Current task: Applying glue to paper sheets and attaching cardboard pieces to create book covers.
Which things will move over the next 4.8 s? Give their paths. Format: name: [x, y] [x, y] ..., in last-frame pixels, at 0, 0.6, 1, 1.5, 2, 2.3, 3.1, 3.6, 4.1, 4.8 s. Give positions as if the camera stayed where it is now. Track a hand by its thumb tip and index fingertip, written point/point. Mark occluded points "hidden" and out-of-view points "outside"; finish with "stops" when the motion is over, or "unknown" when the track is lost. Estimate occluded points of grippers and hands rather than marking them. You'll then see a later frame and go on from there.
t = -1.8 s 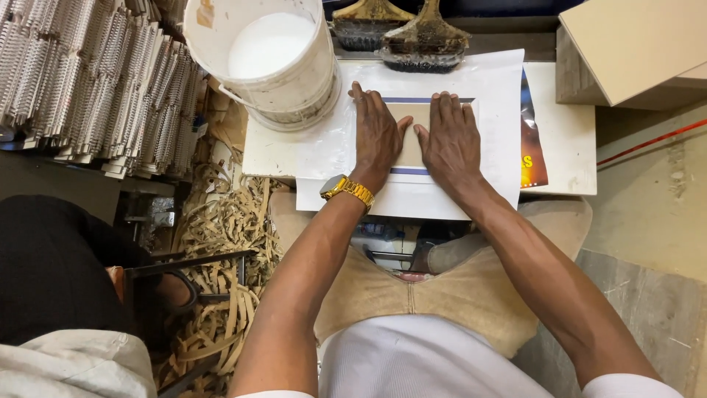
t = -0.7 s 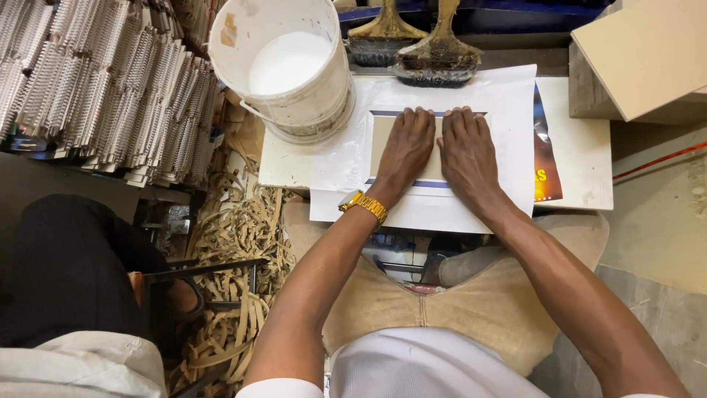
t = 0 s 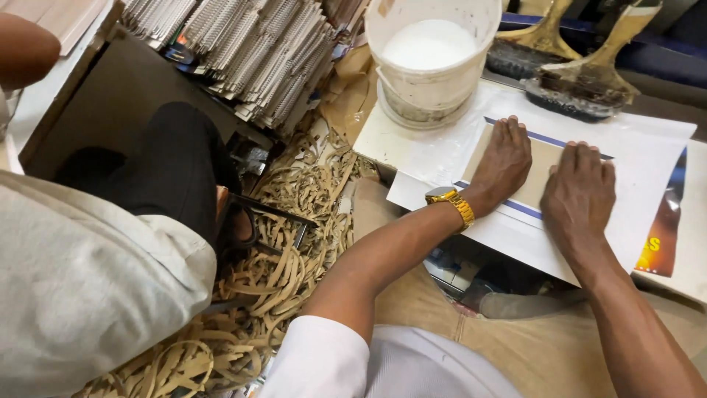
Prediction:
cardboard cover with blue folded edges: [536, 175] [536, 175] [536, 175] [536, 175] [536, 175] [526, 175] [528, 174] [528, 173] [535, 171] [549, 181]
left hand: [526, 149]/[523, 123] [529, 158]/[500, 119] [526, 157]/[533, 135] [526, 162]/[537, 148] [515, 245]/[522, 220] [519, 251]/[521, 223] [506, 243]/[527, 221] [503, 245]/[526, 221] [503, 244]/[526, 219] [479, 222]/[500, 214]
right hand: [557, 167]/[571, 145] [560, 174]/[608, 152] [553, 170]/[559, 152] [551, 173]/[541, 148] [550, 171]/[542, 146] [547, 144]/[546, 126] [552, 126]/[557, 130] [556, 126]/[560, 128] [544, 128]/[549, 133] [598, 177]/[604, 160]

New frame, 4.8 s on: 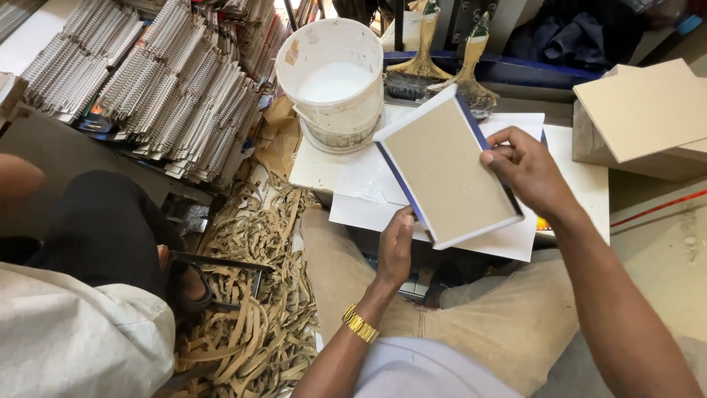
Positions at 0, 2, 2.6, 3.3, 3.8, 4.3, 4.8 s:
wide glue brush with wooden handle: [466, 83] [466, 83] [461, 85] [438, 109] [522, 135] [479, 177] [418, 212]
left hand: [409, 218]/[425, 209] [35, 65]/[42, 65] [386, 156]/[381, 156] [385, 168]/[375, 155] [386, 168]/[376, 157] [386, 169]/[380, 164] [386, 169]/[380, 163]
right hand: [483, 160]/[484, 146] [446, 187]/[449, 169] [462, 84]/[484, 59] [426, 109]/[433, 95] [513, 128]/[528, 122] [482, 181]/[482, 176] [416, 211]/[408, 201]

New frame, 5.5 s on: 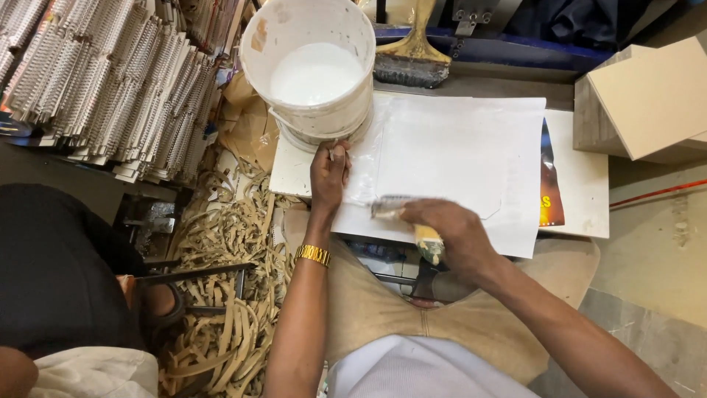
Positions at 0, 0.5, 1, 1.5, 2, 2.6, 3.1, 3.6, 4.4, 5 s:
wide glue brush with wooden handle: [414, 221] [440, 174] [436, 134] [504, 171] [471, 237] [443, 235] [409, 236] [439, 122] [544, 157] [458, 77]
left hand: [337, 149]/[348, 150] [383, 184]/[363, 156] [384, 174]/[366, 160] [382, 169]/[371, 165] [381, 168]/[371, 164] [378, 169]/[370, 163] [353, 154]/[362, 153] [387, 176]/[364, 154] [368, 159]/[366, 162] [366, 155]/[365, 165]
right hand: [409, 229]/[398, 216] [429, 180]/[437, 155] [435, 128]/[450, 117] [512, 166]/[530, 160] [463, 239]/[459, 232] [434, 238]/[427, 227] [406, 245]/[399, 233] [437, 116]/[451, 107] [535, 155]/[551, 143] [506, 56]/[523, 41]

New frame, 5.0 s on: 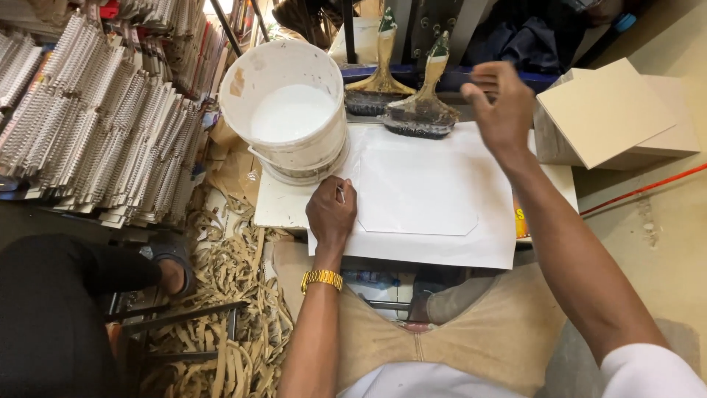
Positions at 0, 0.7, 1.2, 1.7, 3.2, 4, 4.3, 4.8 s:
plain tan cardboard piece: [606, 113] [609, 110] [630, 112] [585, 148] [423, 192] stops
left hand: [346, 184]/[346, 193] [347, 186]/[346, 197] [347, 186]/[345, 197] [330, 186]/[340, 188] [364, 202]/[366, 178] stops
right hand: [464, 86]/[477, 73] [567, 127]/[606, 144] [630, 169]/[583, 118] [684, 162]/[682, 142] [470, 200]/[480, 187] [468, 212]/[470, 192] stops

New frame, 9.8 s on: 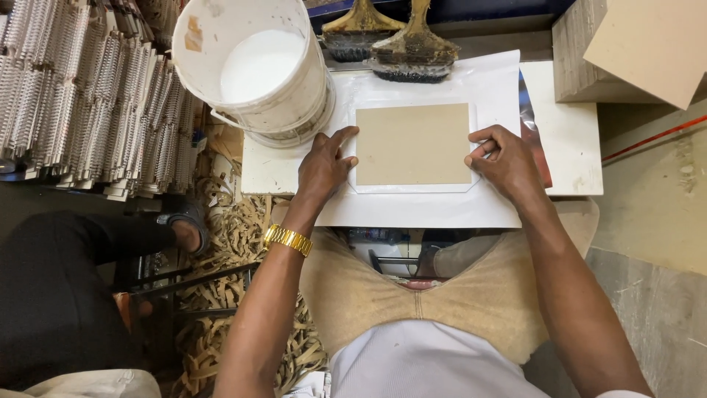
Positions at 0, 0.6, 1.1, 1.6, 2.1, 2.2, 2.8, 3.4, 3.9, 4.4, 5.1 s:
left hand: [354, 159]/[354, 130] [353, 160]/[354, 136] [386, 167]/[386, 154] [386, 158]/[384, 155] [370, 186]/[384, 173] [365, 191]/[378, 179] [331, 145]/[327, 137] [382, 130]/[378, 101] [382, 130]/[376, 102] [382, 130]/[379, 106] [380, 129]/[363, 97]
right hand: [472, 163]/[471, 140] [473, 162]/[469, 147] [400, 183]/[391, 168] [397, 196]/[395, 180] [394, 192]/[395, 183] [395, 188]/[398, 181] [398, 188]/[403, 183] [414, 168]/[409, 146] [397, 147]/[390, 106] [396, 146]/[398, 108] [437, 132]/[458, 106]

